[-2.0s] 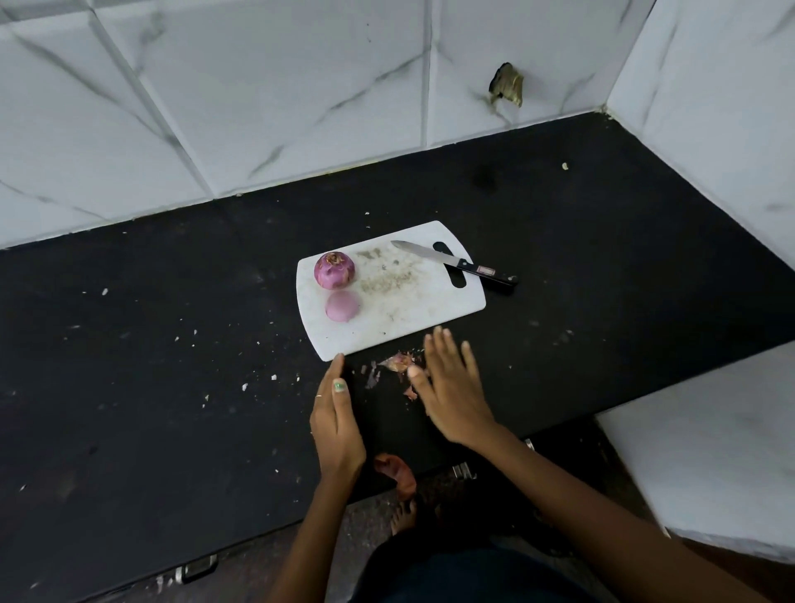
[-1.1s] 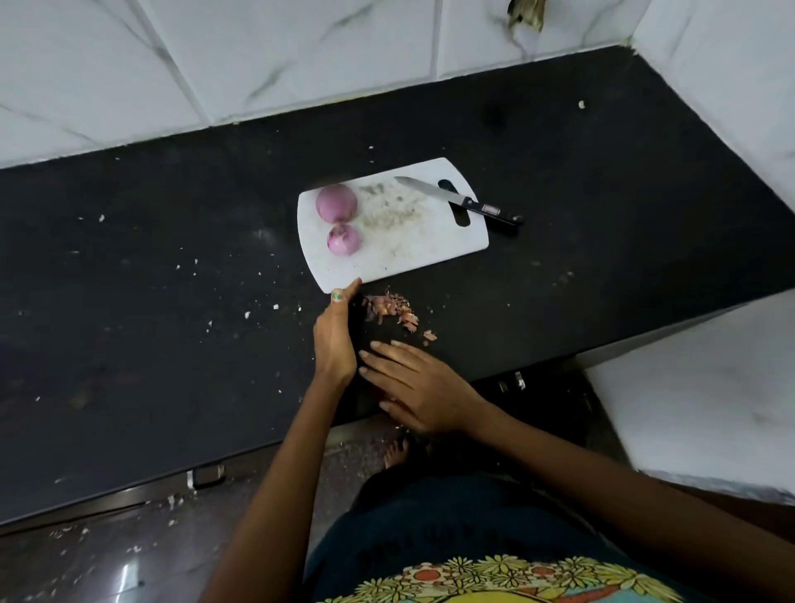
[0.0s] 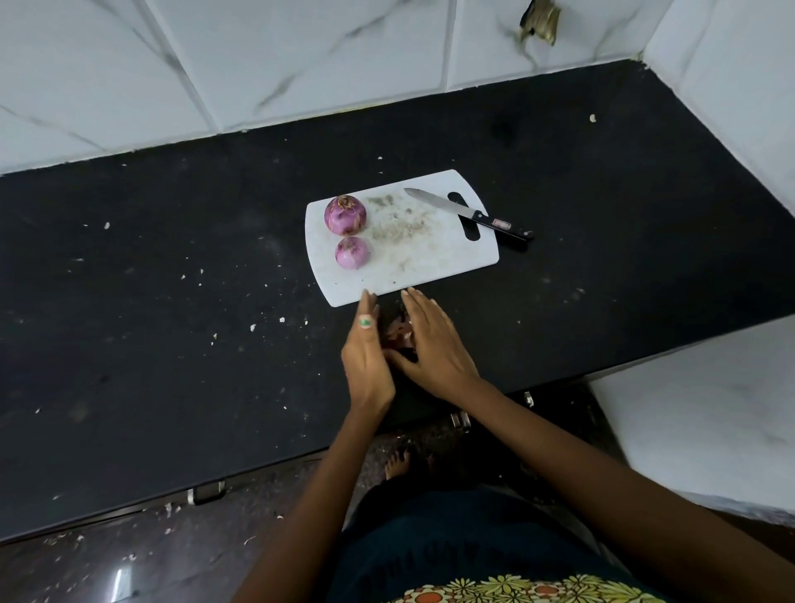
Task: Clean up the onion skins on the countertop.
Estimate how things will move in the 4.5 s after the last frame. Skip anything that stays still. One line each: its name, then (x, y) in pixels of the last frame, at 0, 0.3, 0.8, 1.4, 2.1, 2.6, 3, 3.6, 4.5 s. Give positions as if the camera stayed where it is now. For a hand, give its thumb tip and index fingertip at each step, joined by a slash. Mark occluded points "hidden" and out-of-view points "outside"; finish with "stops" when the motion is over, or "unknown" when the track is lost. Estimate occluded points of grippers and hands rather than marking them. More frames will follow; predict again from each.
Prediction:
onion skins: (397, 331) (414, 332) (441, 335) (437, 335) (422, 321) (410, 324) (401, 329) (387, 337) (378, 344)
left hand: (367, 313)/(365, 292) (341, 317)/(355, 299) (324, 323)/(337, 300) (356, 317)/(375, 298) (364, 309)/(383, 293) (391, 299)/(426, 302) (413, 315)/(436, 310) (375, 306)/(367, 308) (361, 303)/(353, 316)
right hand: (385, 345)/(405, 288) (392, 342)/(388, 326) (359, 358)/(353, 317) (453, 345)/(460, 298) (428, 351)/(420, 345) (411, 321)/(404, 312) (410, 320)/(407, 321) (460, 346)/(490, 313) (462, 314)/(455, 310)

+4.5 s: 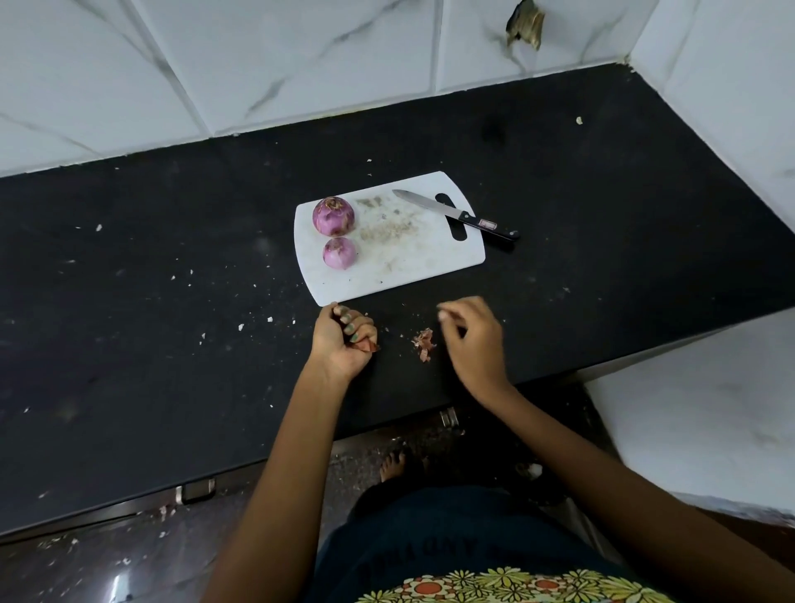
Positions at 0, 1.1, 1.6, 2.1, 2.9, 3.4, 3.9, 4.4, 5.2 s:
onion skins: (363, 342) (370, 348) (374, 345) (367, 343) (356, 339) (361, 339) (365, 343) (362, 342) (383, 335)
left hand: (348, 302)/(337, 314) (355, 308)/(349, 317) (366, 313)/(372, 306) (372, 310)/(362, 318) (347, 310)/(327, 323) (350, 308)/(332, 320) (351, 305)/(336, 322) (349, 303)/(334, 321) (369, 301)/(375, 293)
right hand: (447, 312)/(440, 308) (434, 341)/(422, 340) (378, 331)/(369, 322) (387, 328)/(382, 332) (423, 318)/(447, 286) (437, 345)/(433, 349) (477, 298)/(477, 291) (428, 377)/(418, 368) (407, 298)/(400, 293)

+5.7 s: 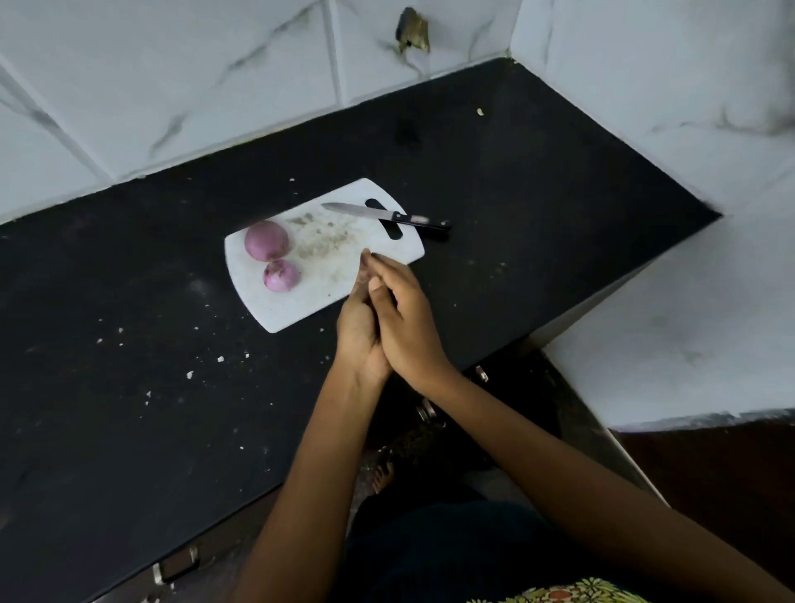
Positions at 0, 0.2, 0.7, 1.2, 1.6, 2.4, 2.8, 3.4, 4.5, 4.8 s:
onion skins: (471, 367) (519, 375) (628, 393) (556, 422) (537, 421) hidden hidden hidden hidden hidden
black-handled knife: (390, 216) (390, 216) (390, 216) (390, 216) (390, 216) (390, 216) (390, 216) (390, 216) (369, 197) (346, 191)
left hand: (371, 271)/(387, 256) (464, 267)/(477, 249) (623, 383)/(632, 392) (557, 407)/(558, 415) (546, 395)/(549, 418) (652, 318)/(656, 311) (578, 145)/(584, 111) (263, 132)/(258, 86) (366, 210)/(355, 192) (353, 218)/(342, 194)
right hand: (375, 281)/(364, 255) (473, 270)/(465, 242) (637, 390)/(634, 375) (562, 419)/(554, 411) (549, 419)/(536, 414) (647, 330)/(651, 313) (581, 156)/(572, 129) (282, 130)/(248, 102) (388, 215)/(386, 199) (364, 226)/(368, 220)

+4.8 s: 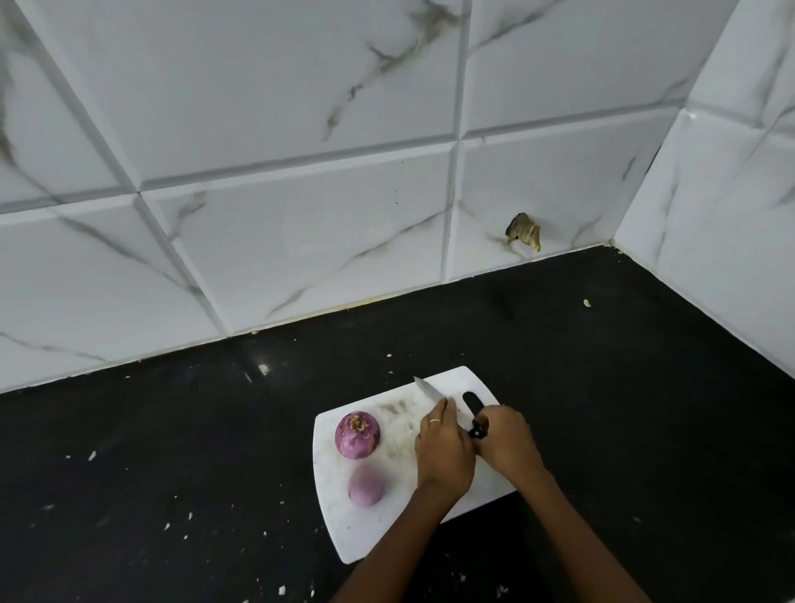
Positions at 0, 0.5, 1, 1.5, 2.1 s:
black-handled knife: (465, 421) (413, 477) (394, 489) stops
smaller peeled red onion: (366, 485) (366, 485) (366, 485) (377, 479) (389, 477)
left hand: (457, 426)/(446, 391) (415, 448)/(416, 419) (351, 428)/(355, 398) (369, 450)/(344, 411) (376, 448)/(347, 410)
right hand: (467, 433)/(471, 424) (421, 446)/(421, 451) (373, 477)/(381, 450) (361, 492)/(375, 459) (373, 490)/(389, 449)

